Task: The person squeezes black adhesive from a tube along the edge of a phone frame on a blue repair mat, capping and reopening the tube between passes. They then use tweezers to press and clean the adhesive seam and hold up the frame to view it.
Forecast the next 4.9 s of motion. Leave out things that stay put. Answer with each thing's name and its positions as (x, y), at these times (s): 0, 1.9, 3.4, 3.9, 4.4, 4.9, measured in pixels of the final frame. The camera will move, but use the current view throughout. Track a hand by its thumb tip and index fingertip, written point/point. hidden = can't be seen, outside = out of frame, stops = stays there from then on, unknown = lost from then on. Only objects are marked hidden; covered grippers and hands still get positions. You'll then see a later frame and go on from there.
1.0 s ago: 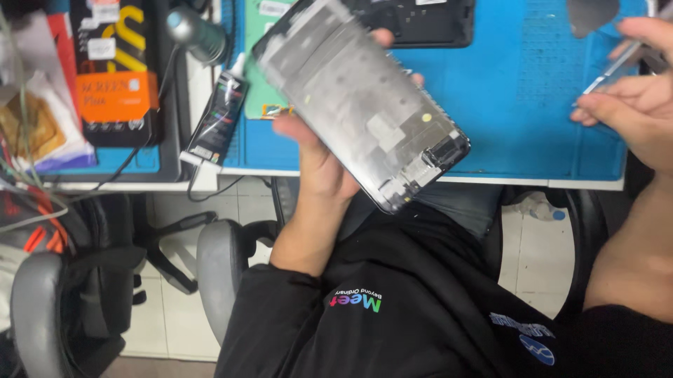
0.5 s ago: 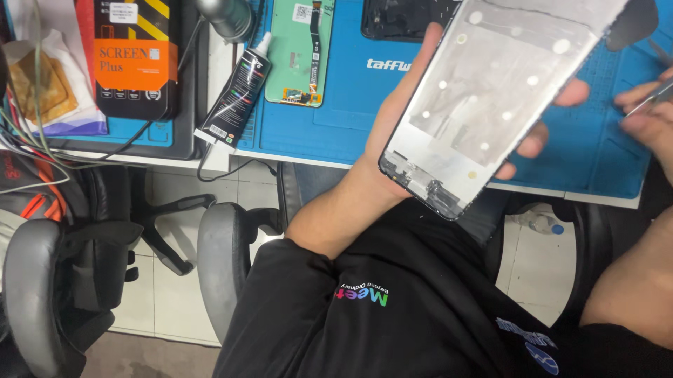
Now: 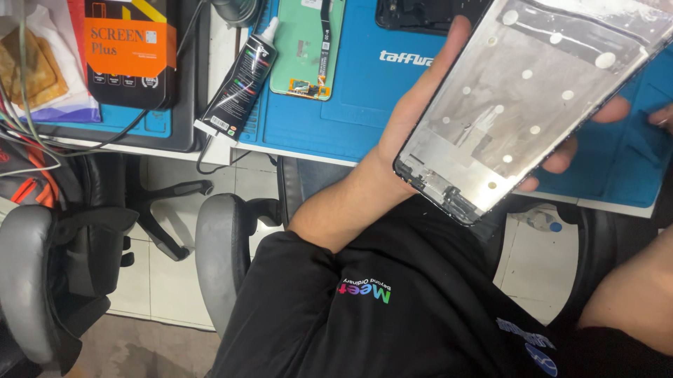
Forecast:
phone frame: (520, 97) (531, 87) (469, 77) (470, 85) (451, 81) (452, 94)
metal tweezers: hidden hidden outside (668, 144) (614, 191) (551, 245)
left hand: (461, 20)/(593, 31) (451, 47)/(561, 62) (402, 37)/(509, 33) (392, 45)/(516, 43) (373, 72)/(482, 52) (374, 87)/(476, 65)

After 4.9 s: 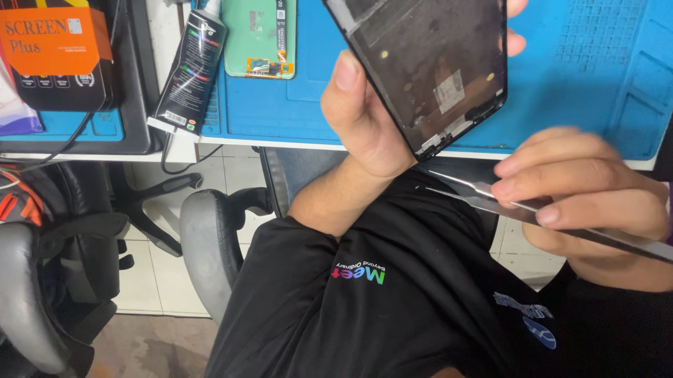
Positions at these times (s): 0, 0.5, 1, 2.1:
phone frame: (429, 55) (432, 53) (433, 53) (372, 9)
metal tweezers: (552, 217) (555, 200) (559, 172) hidden
left hand: (336, 55)/(456, 16) (342, 51)/(460, 12) (350, 56)/(466, 19) (294, 19)/outside
right hand: (509, 213)/(551, 210) (503, 188)/(537, 185) (507, 149)/(558, 150) (656, 58)/(664, 16)

